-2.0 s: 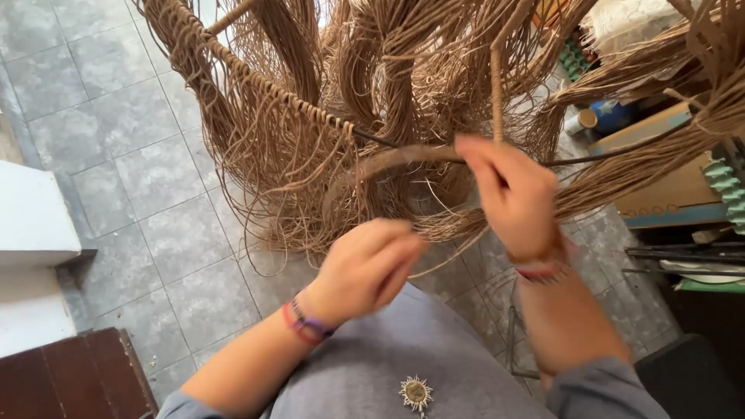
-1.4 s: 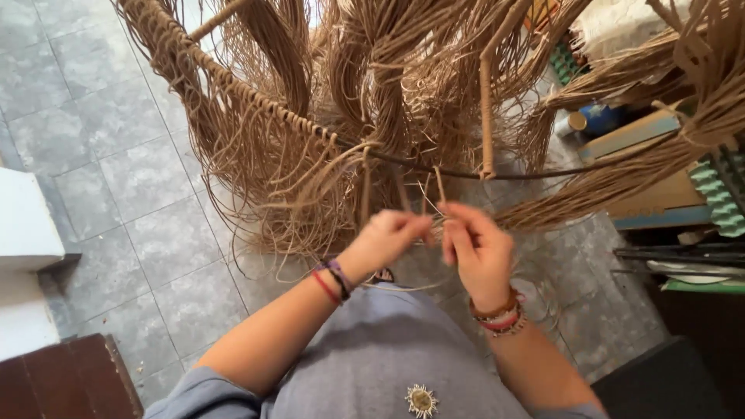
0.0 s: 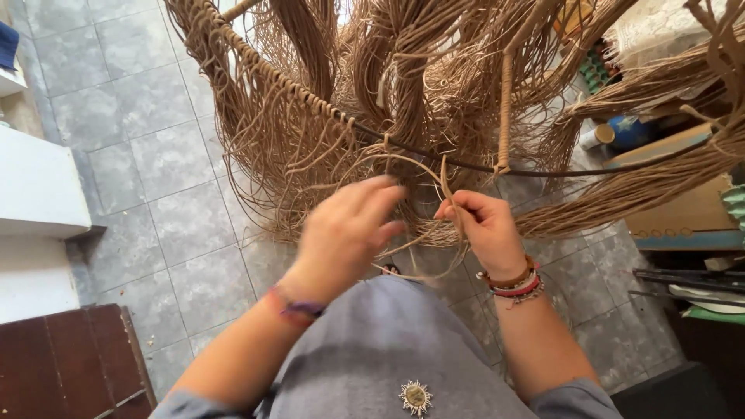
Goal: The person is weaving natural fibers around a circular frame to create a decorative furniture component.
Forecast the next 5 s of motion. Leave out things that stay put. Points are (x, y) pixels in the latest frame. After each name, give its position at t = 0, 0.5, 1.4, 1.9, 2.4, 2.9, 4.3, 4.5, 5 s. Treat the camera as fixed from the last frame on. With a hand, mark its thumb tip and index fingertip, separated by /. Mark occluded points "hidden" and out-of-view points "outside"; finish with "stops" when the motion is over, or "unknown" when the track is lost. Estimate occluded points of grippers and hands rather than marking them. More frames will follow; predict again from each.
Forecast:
tan fiber cord: (446, 192) (444, 186) (435, 190) (434, 181) (428, 180) (418, 177) (396, 190) (395, 187) (367, 165)
left hand: (404, 222)/(401, 190) (398, 170)/(400, 160) (390, 214)/(403, 189) (343, 197)/(354, 186) (402, 162)/(420, 195) (348, 60)/(371, 115) (339, 189)/(344, 235) (373, 213)/(374, 247) (356, 210)/(349, 216)
right hand: (445, 205)/(444, 214) (444, 204)/(436, 214) (433, 214)/(419, 217) (435, 215)/(420, 217) (436, 201)/(434, 189) (429, 212)/(410, 216) (420, 183)/(429, 177) (409, 174)/(416, 164) (390, 159)/(398, 162)

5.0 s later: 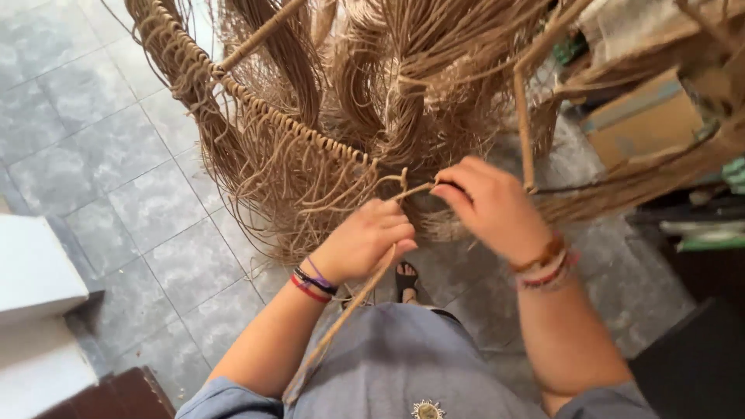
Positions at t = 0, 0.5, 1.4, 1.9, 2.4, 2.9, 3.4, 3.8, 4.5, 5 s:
tan fiber cord: (410, 193) (387, 195) hidden hidden hidden hidden hidden hidden hidden hidden
left hand: (414, 243)/(401, 246) (366, 239)/(387, 234) outside outside outside outside outside outside outside outside
right hand: (433, 184)/(437, 183) (421, 183)/(461, 200) outside outside outside outside outside outside outside outside

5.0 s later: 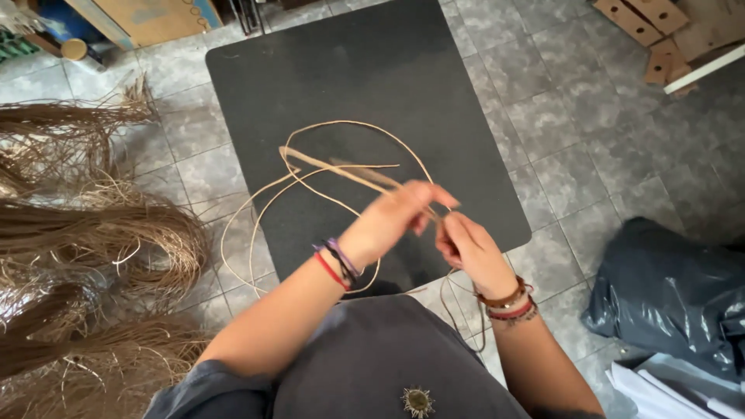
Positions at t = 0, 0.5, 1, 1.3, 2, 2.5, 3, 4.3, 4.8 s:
tan fiber cord: (372, 180) (419, 186) (418, 177) (429, 165) (421, 186) (439, 201) (424, 205) (426, 220) (400, 207)
left hand: (426, 187)/(451, 200) (387, 159)/(407, 167) (391, 151)/(407, 160) (405, 150)/(416, 168) (366, 135)/(385, 139) (413, 161)/(428, 172) (363, 157)/(387, 175) (394, 227)/(399, 223) (345, 232)/(336, 238)
right hand: (450, 215)/(439, 235) (493, 203)/(485, 209) (496, 203)/(488, 209) (518, 194)/(516, 201) (491, 204)/(492, 207) (495, 215)/(491, 220) (488, 224)/(484, 233) (456, 232)/(457, 234) (447, 219)/(448, 222)

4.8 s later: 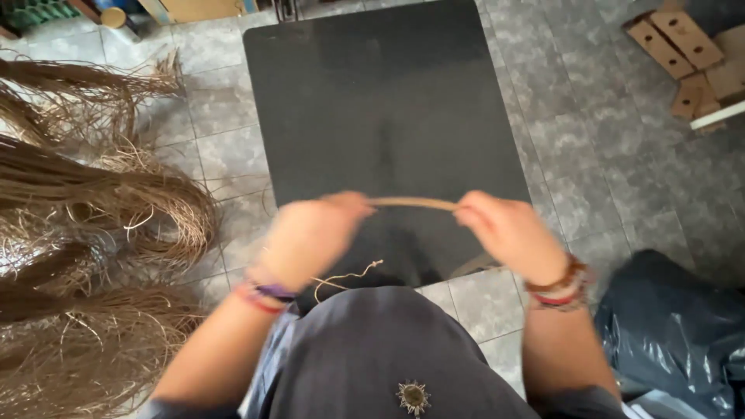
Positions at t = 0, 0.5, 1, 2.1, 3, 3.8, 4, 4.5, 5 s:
tan fiber cord: (413, 203) (374, 201) (346, 213) (294, 228) (195, 261) outside outside outside outside
left hand: (360, 214)/(351, 220) (304, 221)/(302, 224) (296, 236)/(284, 242) (266, 244)/(259, 226) (222, 290)/(222, 318) outside outside outside outside
right hand: (463, 215)/(463, 218) (443, 201)/(446, 206) (402, 201)/(412, 213) (339, 222)/(343, 229) (248, 226)/(246, 235) outside outside outside outside

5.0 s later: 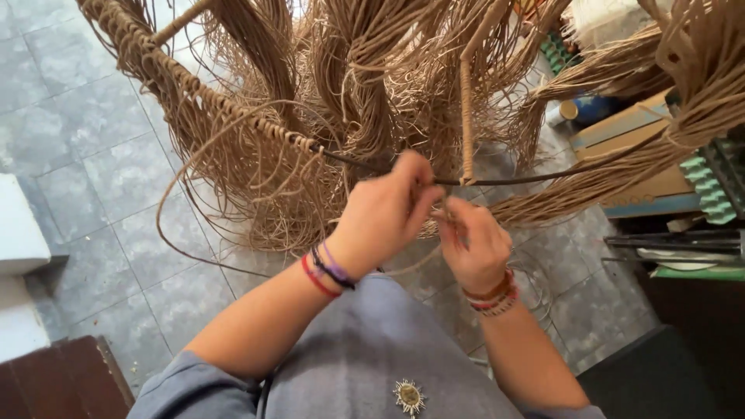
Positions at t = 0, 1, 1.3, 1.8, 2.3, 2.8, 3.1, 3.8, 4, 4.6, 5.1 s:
tan fiber cord: (440, 209) (416, 200) (419, 210) (415, 208) (412, 201) (408, 200) (407, 198) (379, 202) (378, 196) (377, 191) (371, 185)
left hand: (437, 195)/(424, 180) (381, 271)/(363, 288) (406, 244)/(406, 248) (402, 278)/(398, 278) (397, 269)/(396, 274) (413, 255)/(406, 263) (383, 273)/(373, 273) (335, 189)/(364, 229) (295, 120)/(336, 176) (306, 114)/(339, 150) (247, 49)/(289, 100)
right hand: (435, 210)/(445, 202) (423, 223)/(420, 217) (426, 222)/(425, 218) (418, 223)/(415, 213) (418, 221)/(411, 214) (409, 218)/(404, 210) (408, 219)/(400, 212) (397, 222)/(392, 209) (401, 216)/(396, 211) (393, 218)/(387, 235) (389, 219)/(396, 250)

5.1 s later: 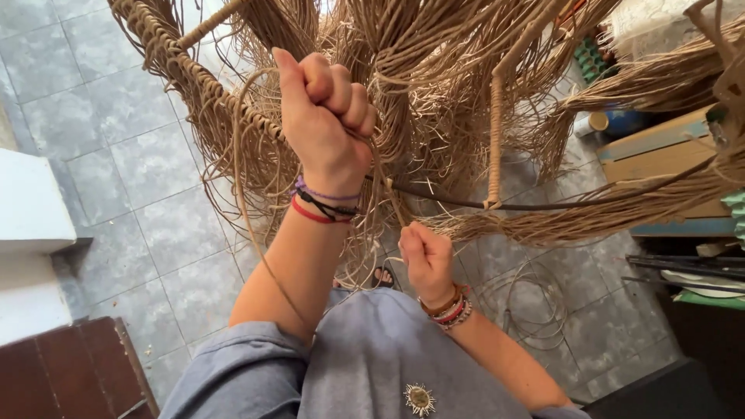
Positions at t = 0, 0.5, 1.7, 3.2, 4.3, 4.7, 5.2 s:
tan fiber cord: (392, 196) (392, 214) (329, 210) (382, 326) outside outside outside
left hand: (277, 55)/(316, 107) (348, 249)/(364, 286) (289, 226)/(303, 199) (351, 396)/(347, 388) outside outside outside
right hand: (407, 229)/(412, 261) (368, 254)/(378, 261) (373, 161)/(423, 203) (408, 395)/(408, 369) outside outside outside

